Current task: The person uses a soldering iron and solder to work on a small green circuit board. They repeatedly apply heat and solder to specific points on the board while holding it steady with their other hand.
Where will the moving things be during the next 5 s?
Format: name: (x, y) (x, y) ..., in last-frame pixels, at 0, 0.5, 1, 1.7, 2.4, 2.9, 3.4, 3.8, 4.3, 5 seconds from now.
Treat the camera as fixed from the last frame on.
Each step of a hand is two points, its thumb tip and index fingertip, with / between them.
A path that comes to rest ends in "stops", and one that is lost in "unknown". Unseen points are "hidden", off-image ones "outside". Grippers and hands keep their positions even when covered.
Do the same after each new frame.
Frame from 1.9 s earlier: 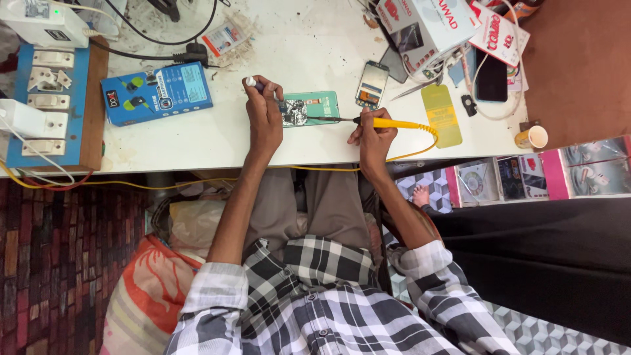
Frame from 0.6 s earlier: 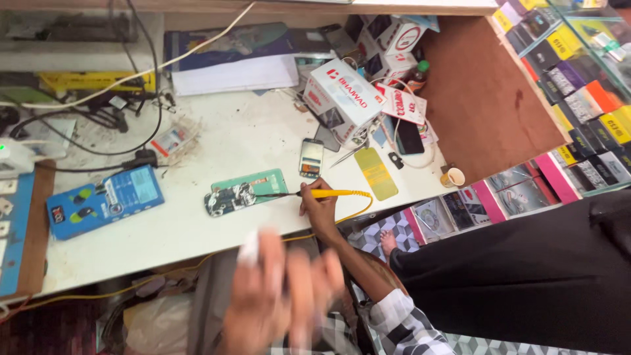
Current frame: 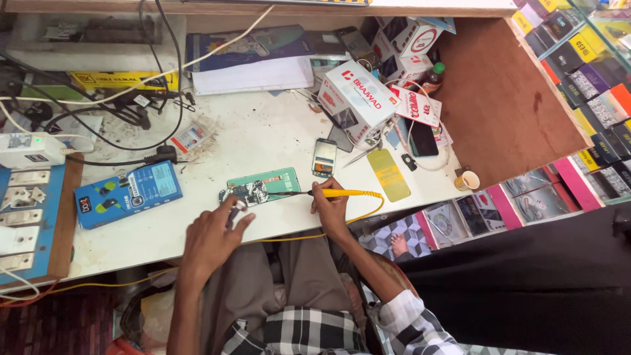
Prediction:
yellow soldering iron: (328, 193) (331, 194) (343, 187) (364, 196) (360, 197) (348, 198) (345, 199) (345, 196) (328, 206) (338, 193)
small screwdriver with silver cap: (235, 212) (229, 211) hidden hidden (301, 181) (261, 220) hidden hidden hidden hidden
dark phone circuit board: (244, 195) (247, 195) (229, 157) (217, 158) stops
phone circuit board with screen: (323, 158) (323, 158) (323, 158) (323, 156) (293, 169) (258, 191) (261, 188) (269, 195) (266, 191) (265, 196)
left hand: (253, 217)/(238, 207) (243, 211)/(223, 191) (231, 173)/(202, 157) (322, 162)/(310, 156) (285, 181)/(289, 172) (250, 212)/(256, 202) (264, 209)/(244, 167) (264, 212)/(256, 186) (269, 204)/(249, 178) (265, 200)/(249, 178)
right hand: (316, 184)/(320, 193) (318, 183)/(321, 191) (335, 180)/(336, 176) (357, 200)/(366, 181) (350, 198)/(358, 180) (339, 193)/(345, 179) (335, 198)/(342, 184) (337, 195)/(340, 185) (320, 202)/(320, 193) (336, 186)/(331, 185)

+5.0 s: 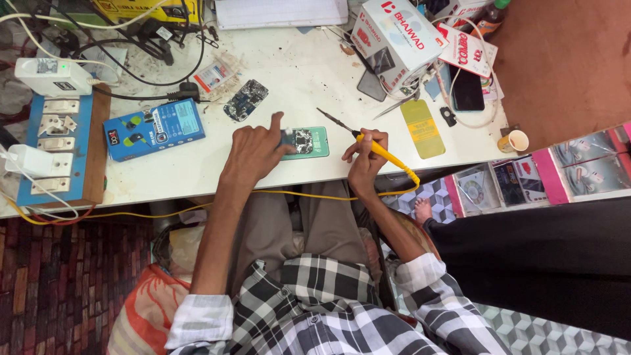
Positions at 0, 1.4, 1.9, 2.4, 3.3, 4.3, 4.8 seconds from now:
yellow soldering iron: (371, 144) (363, 149) (358, 154) (364, 141) (361, 134) stops
small screwdriver with silver cap: hidden (255, 118) (263, 114) (258, 116) (245, 116) (234, 121) (236, 122)
phone circuit board with screen: (293, 142) (282, 143) (281, 144) (279, 142) (280, 142) (269, 144) (273, 138)
left hand: (292, 145)/(277, 120) (261, 110)/(266, 108) (266, 108)/(271, 105) (263, 109)/(267, 106) (254, 110)/(254, 109) (241, 115)/(244, 116) (238, 114)/(243, 115)
right hand: (369, 135)/(364, 134) (357, 136)/(354, 144) (349, 142)/(349, 151) (352, 133)/(356, 132) (347, 127)/(355, 125) (344, 136)/(350, 129) (350, 132)/(351, 128)

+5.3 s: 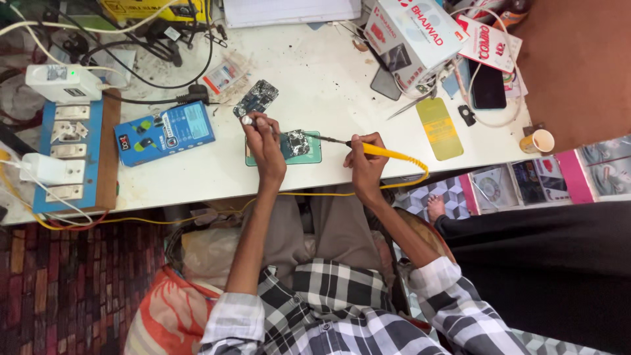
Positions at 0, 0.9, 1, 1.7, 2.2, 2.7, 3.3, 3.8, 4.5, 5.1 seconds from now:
small screwdriver with silver cap: (256, 126) (265, 125) (273, 126) (273, 119) (269, 121) (267, 119) (267, 119) (267, 119) (267, 118) (267, 113)
left hand: (259, 118)/(266, 118) (268, 118)/(274, 121) (274, 119)/(280, 123) (276, 114)/(278, 113) (274, 115)/(276, 115) (272, 114)/(275, 113) (272, 113)/(275, 113) (273, 113)/(275, 114) (273, 112)/(276, 116) (272, 108)/(277, 107)
right hand: (355, 136)/(357, 145) (362, 139)/(365, 152) (361, 142)/(366, 153) (368, 140)/(369, 151) (350, 135)/(361, 140) (350, 140)/(362, 146) (350, 140)/(363, 145) (352, 141)/(367, 147) (349, 139)/(364, 146) (356, 135)/(363, 126)

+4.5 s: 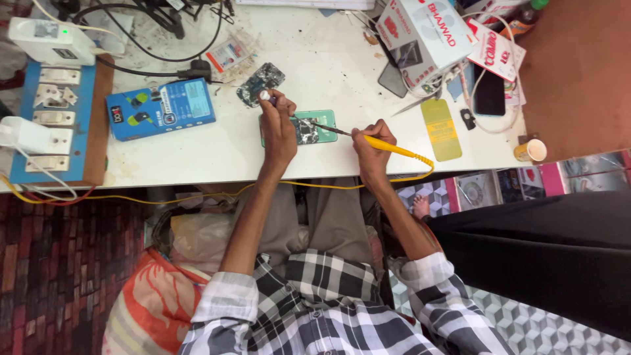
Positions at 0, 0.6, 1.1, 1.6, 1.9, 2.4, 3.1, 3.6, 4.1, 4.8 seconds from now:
yellow soldering iron: (374, 141) (380, 133) (381, 139) (387, 137) (388, 137) (387, 137) (386, 151) (387, 148) (380, 152) (370, 162)
left hand: (281, 96)/(283, 100) (281, 91)/(284, 91) (276, 88)/(281, 89) (306, 139)/(276, 124) (312, 147)/(287, 133) (305, 153)/(287, 137) (278, 96)/(286, 92) (273, 91)/(280, 88) (275, 90)/(282, 92) (286, 92)/(293, 95)
right hand: (354, 131)/(369, 139) (362, 127)/(370, 118) (368, 137)/(371, 130) (374, 132)/(376, 126) (374, 132)/(376, 128) (373, 131)/(374, 127) (369, 136)/(379, 150) (374, 137)/(375, 140) (365, 134)/(369, 150) (356, 148)/(364, 162)

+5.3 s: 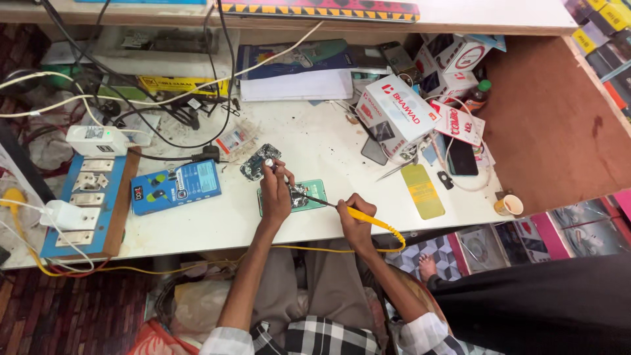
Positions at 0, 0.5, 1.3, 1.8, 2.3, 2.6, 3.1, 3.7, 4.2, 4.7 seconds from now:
yellow soldering iron: (355, 213) (360, 200) (364, 199) (361, 203) stops
right hand: (341, 202)/(348, 214) (348, 197)/(355, 193) (353, 194)/(353, 191) (348, 195)/(351, 198) (352, 194)/(355, 198) (349, 194)/(354, 199) (348, 193)/(351, 198) (349, 195)/(353, 200) stops

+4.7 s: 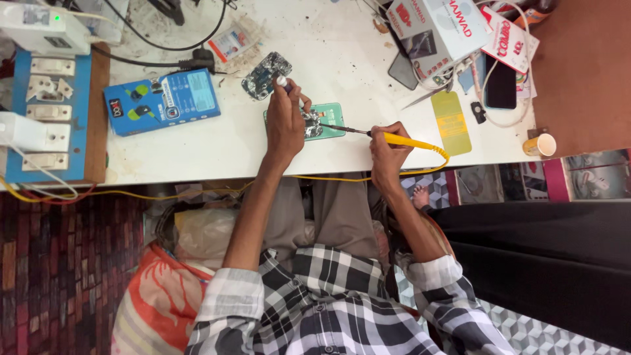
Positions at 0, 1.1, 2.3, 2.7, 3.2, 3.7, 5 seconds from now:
yellow soldering iron: (390, 138) (365, 110) (342, 101) (363, 105) (409, 132) (400, 134) (381, 154)
right hand: (376, 126)/(381, 134) (350, 101)/(365, 116) (324, 93)/(338, 105) (350, 90)/(359, 111) (401, 112)/(397, 128) (388, 124)/(387, 120) (362, 141)/(369, 146)

